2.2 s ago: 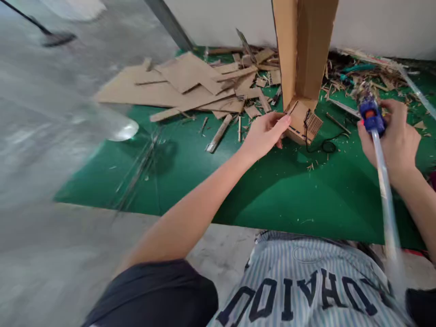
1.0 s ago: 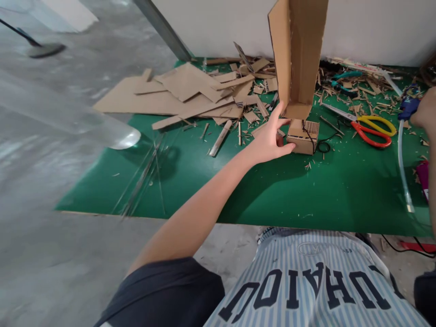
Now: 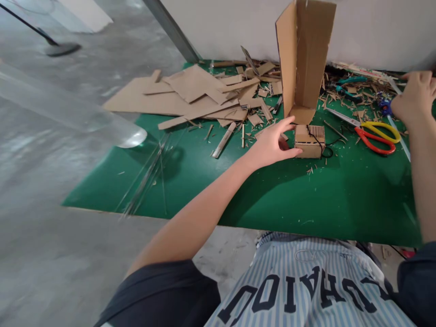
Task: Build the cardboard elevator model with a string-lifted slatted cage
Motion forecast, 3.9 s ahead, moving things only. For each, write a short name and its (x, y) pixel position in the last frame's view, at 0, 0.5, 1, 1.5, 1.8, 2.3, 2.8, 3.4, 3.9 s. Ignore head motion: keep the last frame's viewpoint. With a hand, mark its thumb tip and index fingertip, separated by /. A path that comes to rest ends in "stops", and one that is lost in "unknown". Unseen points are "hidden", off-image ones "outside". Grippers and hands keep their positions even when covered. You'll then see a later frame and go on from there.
blue hot glue gun: (386, 106) (395, 108) stops
small slatted cardboard cage with black string: (309, 141) (310, 137) (306, 128) (303, 125) (300, 117) (293, 114) (294, 117) (308, 118) (301, 120)
left hand: (303, 152)/(296, 117) (307, 150)/(290, 106) (303, 147)/(285, 100) (296, 142)/(292, 106) (288, 138)/(298, 115) (292, 134)/(279, 98) (290, 127)/(268, 96) (300, 137)/(282, 106) (301, 136)/(277, 106)

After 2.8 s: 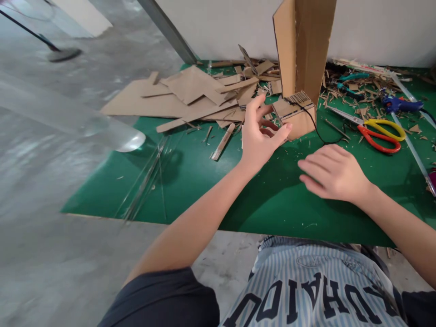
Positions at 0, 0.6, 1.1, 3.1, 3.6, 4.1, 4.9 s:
small slatted cardboard cage with black string: (294, 116) (310, 117) (302, 119) (307, 131) stops
thin metal rod: hidden hidden hidden hidden (117, 148) (155, 123) outside
left hand: (290, 127)/(267, 95) (302, 137)/(281, 106) (302, 136)/(277, 106) unknown
right hand: (302, 175)/(302, 170) (300, 145)/(305, 148) (286, 198)/(288, 204) (314, 199)/(309, 186) (313, 198)/(309, 186) (313, 197)/(310, 186) (329, 2)/(324, 14)

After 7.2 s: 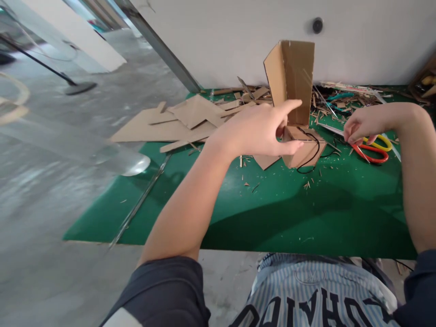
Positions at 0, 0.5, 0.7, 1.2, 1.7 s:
small slatted cardboard cage with black string: (303, 147) (282, 119) (294, 144) (282, 85) (288, 93)
thin metal rod: (325, 102) (315, 150) (313, 152) (305, 157) (305, 157)
left hand: (297, 145)/(301, 104) (256, 95)/(276, 56) (281, 125)/(298, 86) (281, 77)/(251, 58) (303, 100)/(269, 63)
right hand: (351, 142)/(349, 146) (342, 150)/(333, 153) (320, 154)/(309, 150) (328, 92)/(338, 103) (289, 121)/(300, 64)

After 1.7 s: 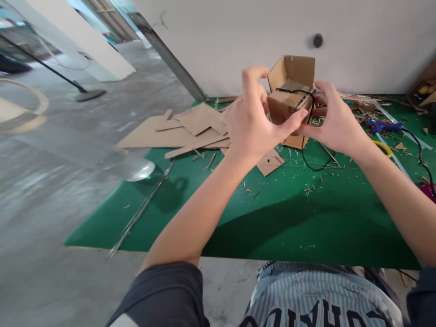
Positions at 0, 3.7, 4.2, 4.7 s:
small slatted cardboard cage with black string: (290, 104) (287, 70) (270, 65) (255, 61)
left hand: (305, 110)/(273, 77) (290, 112)/(261, 40) (106, 28)/(122, 16) (246, 135)/(184, 41)
right hand: (291, 130)/(301, 78) (273, 121)/(282, 91) unknown

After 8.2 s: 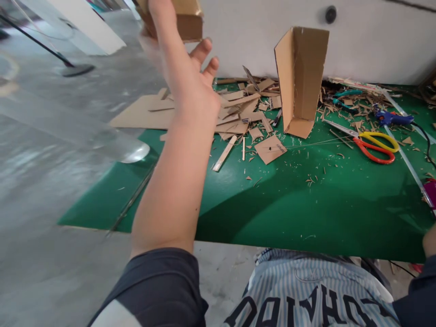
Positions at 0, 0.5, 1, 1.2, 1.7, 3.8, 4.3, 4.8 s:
small slatted cardboard cage with black string: (176, 18) (219, 13) (302, 64) (305, 67) (323, 74) (305, 86) (315, 95) (318, 95)
tall cardboard elevator shaft: (300, 80) (300, 80) (300, 80) (300, 80) (300, 80) hidden hidden (312, 60)
left hand: (142, 2)/(153, 6) (203, 24)/outside (318, 102)/(269, 48) (318, 107)/(272, 50) (282, 98)/(275, 61) unknown

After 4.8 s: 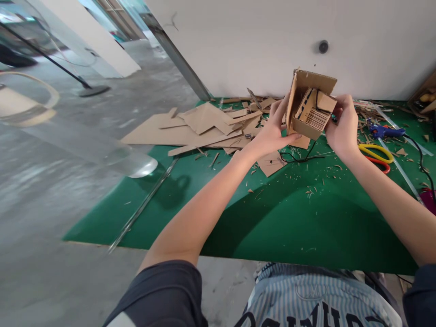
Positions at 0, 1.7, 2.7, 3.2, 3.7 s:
small slatted cardboard cage with black string: (314, 114) (306, 108) (329, 145) (285, 88) (260, 65)
tall cardboard elevator shaft: (307, 89) (309, 103) (336, 138) (303, 102) (282, 91)
left hand: (303, 139)/(298, 101) (297, 135)/(286, 81) (306, 164)/(314, 104) (274, 112)/(288, 86) (253, 99)/(263, 84)
right hand: (316, 108)/(324, 102) (365, 57)/(372, 76) (359, 62)/(367, 69) (320, 108)/(326, 115) (337, 102)/(340, 101)

